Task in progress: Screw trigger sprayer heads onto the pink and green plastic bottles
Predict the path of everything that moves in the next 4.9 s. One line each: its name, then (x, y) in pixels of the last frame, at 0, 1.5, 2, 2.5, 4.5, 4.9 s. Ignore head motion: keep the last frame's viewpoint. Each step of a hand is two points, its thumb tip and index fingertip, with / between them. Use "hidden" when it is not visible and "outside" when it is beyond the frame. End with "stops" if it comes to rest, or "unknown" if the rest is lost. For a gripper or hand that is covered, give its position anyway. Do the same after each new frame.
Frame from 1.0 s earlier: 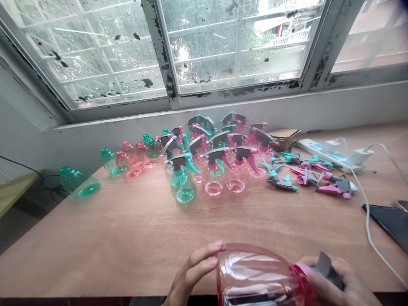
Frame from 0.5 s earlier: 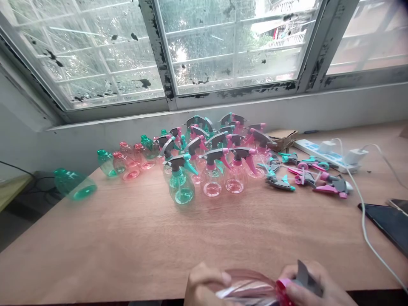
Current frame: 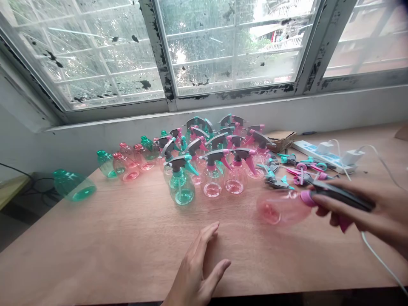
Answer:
pink spray bottle with trigger head: (292, 207) (254, 172) stops
pink plastic bottle: (127, 170) (122, 169) (127, 195) (167, 254) (225, 244) (236, 256)
pink and gray trigger sprayer head: (333, 184) (333, 184) (321, 181) hidden (325, 296) (294, 255)
left hand: (224, 261)/(220, 225) (123, 155)/(107, 154) (135, 190)/(112, 174) (182, 260)/(159, 234) (224, 272)/(207, 224) (232, 290)/(218, 230)
right hand: (313, 199)/(317, 205) (300, 187)/(298, 186) (305, 175)/(302, 177) (302, 179)/(300, 169) (295, 252)/(284, 264) (301, 242)/(280, 224)

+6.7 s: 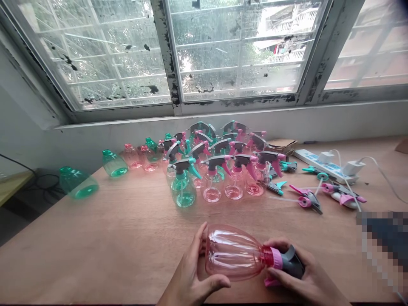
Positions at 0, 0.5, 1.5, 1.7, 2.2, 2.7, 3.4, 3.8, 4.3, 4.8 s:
left hand: (229, 281)/(208, 222) (228, 294)/(210, 224) (225, 279)/(213, 224) (233, 298)/(209, 222) (232, 302)/(213, 225) (225, 282)/(212, 223) (227, 290)/(212, 226) (231, 300)/(211, 226) (227, 286)/(211, 227) (223, 279)/(211, 228)

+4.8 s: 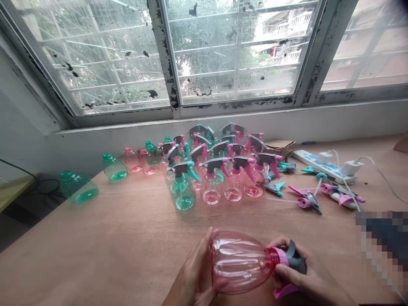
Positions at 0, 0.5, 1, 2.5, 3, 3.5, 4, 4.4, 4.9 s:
left hand: (223, 282)/(210, 231) (229, 299)/(207, 231) outside/(206, 228) (228, 294)/(209, 230) outside/(210, 230) outside/(208, 229) outside/(207, 229) outside/(209, 230) outside/(210, 229)

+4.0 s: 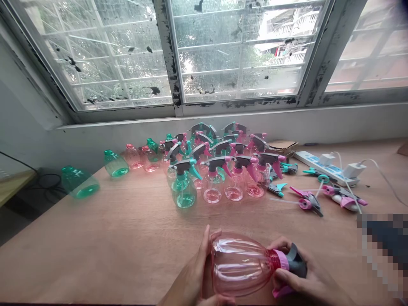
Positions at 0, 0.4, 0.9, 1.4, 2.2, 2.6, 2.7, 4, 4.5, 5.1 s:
left hand: (231, 305)/(208, 227) outside/(209, 228) outside/(211, 227) (230, 303)/(211, 228) outside/(210, 228) outside/(210, 229) (228, 301)/(211, 229) (220, 284)/(211, 230) (225, 285)/(214, 229) (230, 302)/(210, 228)

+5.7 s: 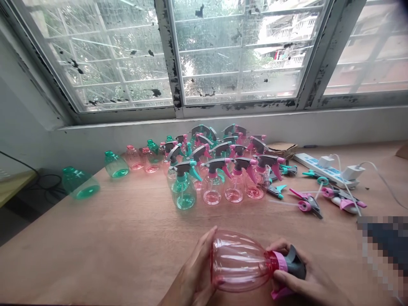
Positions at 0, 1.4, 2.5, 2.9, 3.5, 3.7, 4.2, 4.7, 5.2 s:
left hand: (219, 277)/(214, 231) outside/(208, 228) (227, 299)/(210, 228) outside/(208, 228) (225, 299)/(214, 233) outside/(211, 233) outside/(207, 228) (228, 303)/(211, 229) (222, 289)/(214, 234)

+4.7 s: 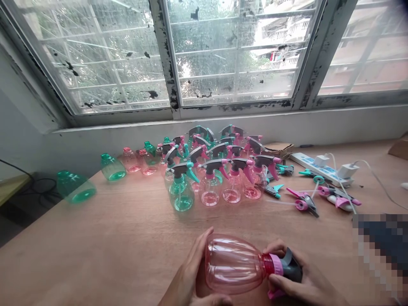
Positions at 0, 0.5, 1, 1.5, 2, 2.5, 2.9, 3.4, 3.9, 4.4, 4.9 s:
left hand: (227, 305)/(209, 230) (221, 291)/(212, 236) outside/(209, 232) (223, 294)/(210, 231) (223, 292)/(211, 233) (222, 290)/(209, 230) (220, 288)/(209, 233) (222, 290)/(208, 231) (220, 284)/(209, 233) outside/(206, 232) outside/(206, 232)
right hand: (268, 276)/(266, 262) (270, 272)/(267, 261) (270, 269)/(267, 260) (270, 270)/(268, 259) (272, 271)/(268, 259) (271, 269)/(267, 258) (271, 270)/(267, 260) (271, 268)/(267, 257) (271, 267)/(267, 260) (271, 261)/(267, 256) (271, 267)/(267, 259)

